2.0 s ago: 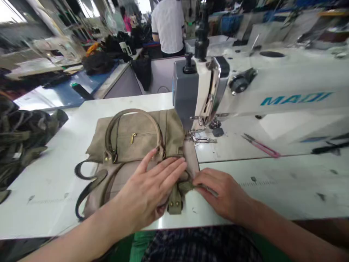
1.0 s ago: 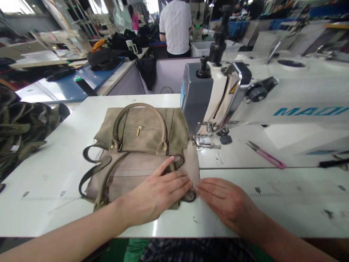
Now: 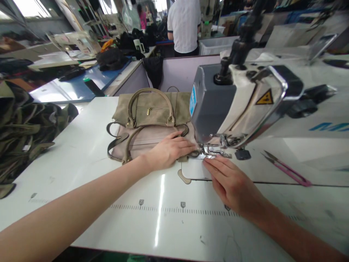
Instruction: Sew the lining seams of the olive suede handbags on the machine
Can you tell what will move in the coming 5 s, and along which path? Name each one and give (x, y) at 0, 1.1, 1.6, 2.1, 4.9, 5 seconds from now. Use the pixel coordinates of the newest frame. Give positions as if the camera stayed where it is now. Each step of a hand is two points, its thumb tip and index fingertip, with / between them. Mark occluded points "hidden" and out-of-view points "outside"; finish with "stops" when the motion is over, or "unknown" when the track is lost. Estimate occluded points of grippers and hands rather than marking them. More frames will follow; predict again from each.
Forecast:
olive suede handbag: (153, 127) (137, 82) (180, 93) stops
left hand: (184, 153)/(198, 149) (113, 121)/(122, 100) outside unknown

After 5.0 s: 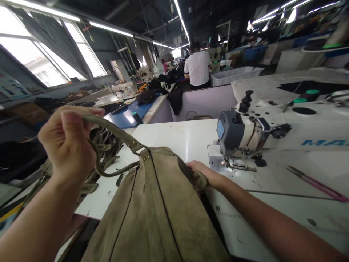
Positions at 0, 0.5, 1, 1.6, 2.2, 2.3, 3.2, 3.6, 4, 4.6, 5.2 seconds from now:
olive suede handbag: (153, 210) (150, 221) (148, 230) (152, 217) (153, 218) (155, 220) (165, 216) (156, 206) (158, 203) (154, 204) (152, 207)

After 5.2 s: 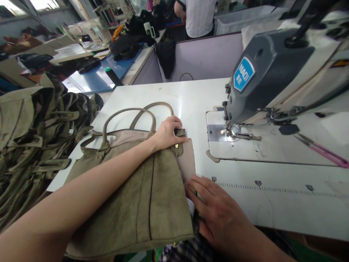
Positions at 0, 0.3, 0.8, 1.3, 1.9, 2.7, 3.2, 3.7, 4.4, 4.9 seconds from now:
olive suede handbag: (131, 191) (130, 192) (132, 195) (159, 189) (176, 169) (178, 156) (176, 160) (179, 182) stops
left hand: (187, 139)/(181, 134) (185, 140)/(183, 136) (184, 139)/(182, 134) (205, 136)/(202, 134) (222, 128)/(222, 125) (218, 118)/(219, 117) (213, 154)/(216, 155) unknown
right hand: (201, 213)/(183, 189) (191, 199)/(181, 186) (190, 181)/(183, 179) (224, 181)/(209, 178) (246, 170)/(229, 166) (239, 164)/(222, 155) (244, 184)/(222, 177) (258, 234)/(234, 224) (254, 210)/(247, 185) (265, 203)/(247, 178)

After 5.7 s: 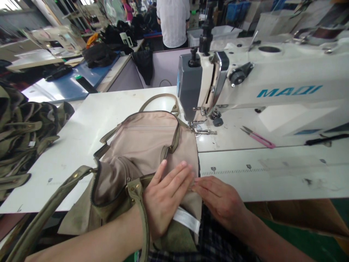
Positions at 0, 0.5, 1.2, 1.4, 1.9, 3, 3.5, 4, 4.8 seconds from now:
olive suede handbag: (139, 180) (140, 177) (141, 178) (143, 176) (148, 159) (136, 140) (141, 142) (139, 162) (137, 157)
left hand: (180, 188)/(194, 175) (181, 188)/(194, 168) (178, 188)/(196, 170) (181, 189)/(197, 175) (176, 163)/(194, 155) unknown
right hand: (203, 192)/(190, 190) (206, 198)/(192, 192) (207, 210)/(191, 199) (210, 205)/(195, 199) (201, 175)/(192, 173) (196, 145)/(186, 143) (203, 166)/(191, 160) (203, 157)/(197, 157) (198, 165)/(189, 165)

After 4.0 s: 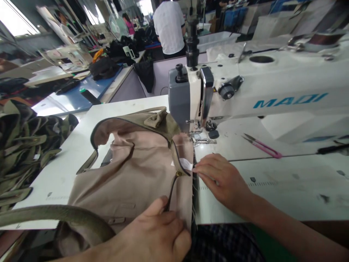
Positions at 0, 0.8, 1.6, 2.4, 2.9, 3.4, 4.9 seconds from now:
olive suede handbag: (134, 178) (132, 172) (138, 167) (139, 177) (141, 173) (143, 174) (143, 161)
left hand: (181, 241)/(179, 244) (171, 168)/(186, 154) (171, 169)/(187, 148) (184, 235)/(183, 224) (169, 153)/(183, 136) (181, 162)/(193, 153) (181, 195)/(192, 183)
right hand: (201, 171)/(194, 172) (196, 180)/(188, 179) (203, 189)/(188, 184) (199, 189)/(187, 192) (201, 206)/(194, 213) (205, 207)/(199, 213) (210, 197)/(193, 189)

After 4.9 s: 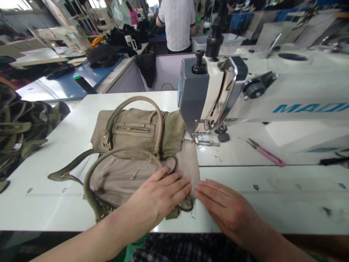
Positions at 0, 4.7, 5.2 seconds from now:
olive suede handbag: hidden (92, 206) (90, 214)
left hand: (181, 200)/(193, 187) (113, 216)/(131, 182) (133, 148)/(131, 139)

